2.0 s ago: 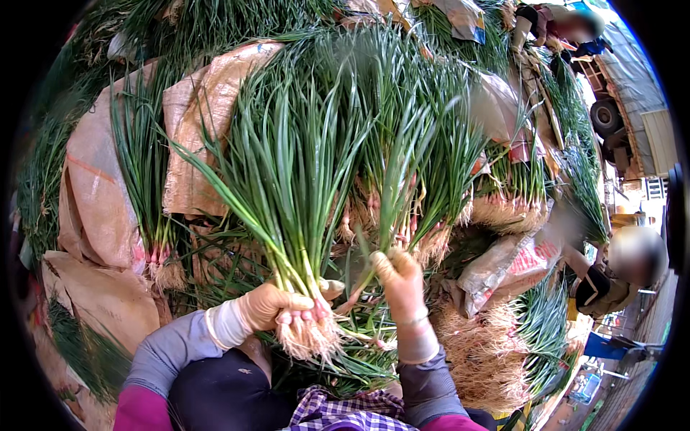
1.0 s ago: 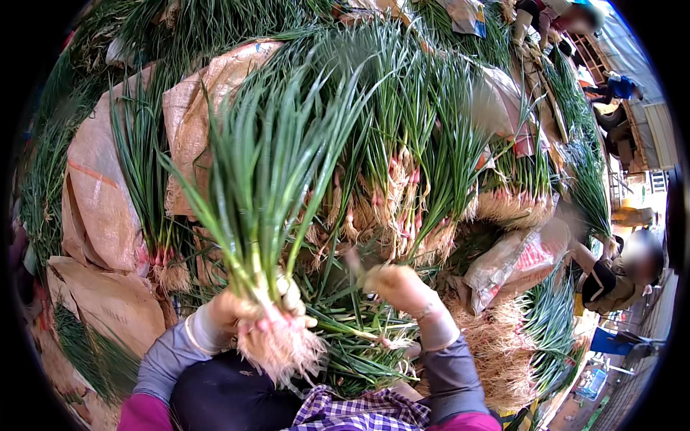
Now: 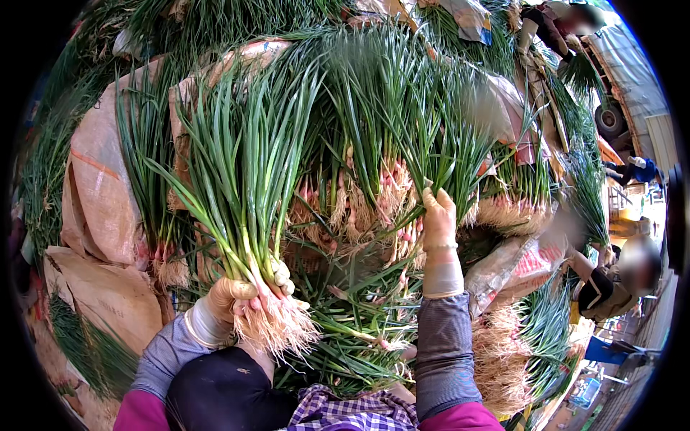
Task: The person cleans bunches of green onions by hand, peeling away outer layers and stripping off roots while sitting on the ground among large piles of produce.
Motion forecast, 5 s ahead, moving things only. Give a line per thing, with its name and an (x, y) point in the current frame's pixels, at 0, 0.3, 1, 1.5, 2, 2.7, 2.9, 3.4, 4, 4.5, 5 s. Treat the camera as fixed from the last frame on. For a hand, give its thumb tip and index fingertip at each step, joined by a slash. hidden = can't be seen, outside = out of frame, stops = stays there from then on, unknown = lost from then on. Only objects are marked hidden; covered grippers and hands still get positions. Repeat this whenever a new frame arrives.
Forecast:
large bunch of green onions: (244, 210) (244, 212) (246, 212) (264, 207) (264, 211) (283, 213) (280, 219) (297, 214) (289, 216) (283, 216) (293, 211)
thin green onion stalk: (429, 172) (429, 201) (402, 302) hidden hidden hidden hidden hidden hidden hidden hidden
handful of green onions: hidden hidden (392, 141) (389, 132) (460, 129) (406, 166) (406, 166) hidden hidden hidden hidden
green onion stalk: hidden hidden hidden hidden hidden hidden (468, 163) (378, 221) hidden hidden hidden
green onion stalk: hidden hidden hidden hidden hidden hidden hidden hidden (414, 167) (425, 176) (361, 199)
left hand: (251, 294)/(278, 270) (249, 295)/(274, 272) (256, 316)/(275, 287) (275, 289)/(299, 277) (277, 336)/(295, 309) (293, 297)/(318, 270) (297, 316)/(325, 279) (312, 296)/(329, 281) (289, 298)/(316, 270) (295, 295)/(317, 271) (305, 295)/(322, 279)
right hand: (423, 187)/(421, 178) (409, 219)/(401, 208) (343, 332)/(347, 323) (382, 176)/(411, 148) (467, 187)/(496, 151) (404, 202)/(419, 194) (453, 181)/(453, 180) (352, 262)/(350, 267) (393, 197)/(399, 191) (401, 221)/(398, 213) (331, 258)/(329, 258)

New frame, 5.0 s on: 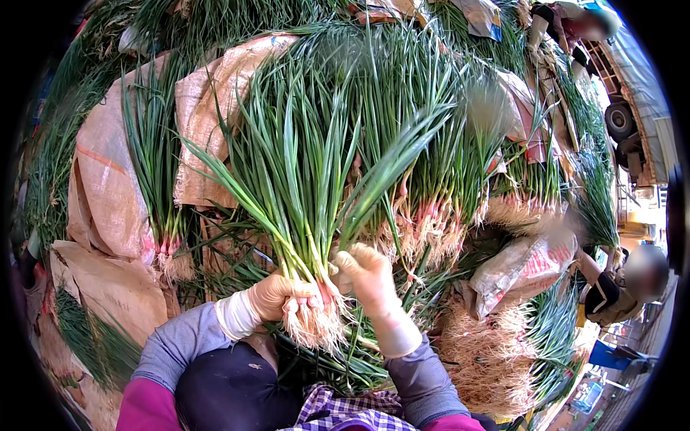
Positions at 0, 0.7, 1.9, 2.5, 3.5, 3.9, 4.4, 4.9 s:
large bunch of green onions: (302, 205) (300, 208) (287, 210) (297, 206) (294, 209) (282, 206) (289, 211) (293, 210)
left hand: (312, 291)/(330, 275) (308, 292)/(329, 273) (288, 293)/(321, 273) (299, 291)/(322, 276) (294, 293)/(323, 272) (280, 294)/(312, 270) (284, 298)/(313, 270) (290, 296)/(321, 271)
right hand: (340, 253)/(337, 254) (336, 247)/(340, 242) (447, 180)/(449, 176) (370, 245)/(380, 245) (352, 241)/(344, 248) (403, 207)/(405, 200) (419, 211)/(418, 207) (431, 205)/(434, 204)

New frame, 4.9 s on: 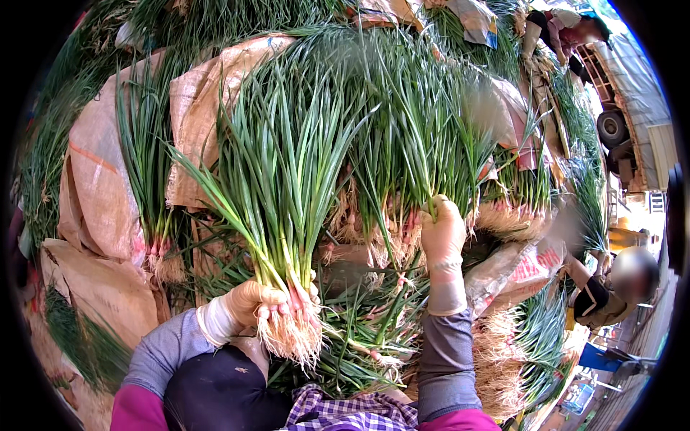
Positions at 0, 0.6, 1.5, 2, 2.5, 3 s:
large bunch of green onions: (282, 215) (299, 205) (291, 213) (292, 214) (294, 314) hidden
green onion stalk: (420, 167) (359, 203) hidden hidden hidden hidden
left hand: (280, 301)/(310, 276) (299, 294)/(319, 280) (302, 293)/(316, 290) (300, 288)/(324, 275) (337, 345)/(380, 349) unknown
right hand: (419, 211)/(422, 210) (348, 246)/(347, 241) (326, 262)/(331, 248) (431, 239)/(445, 223) (324, 389)/(350, 385) unknown

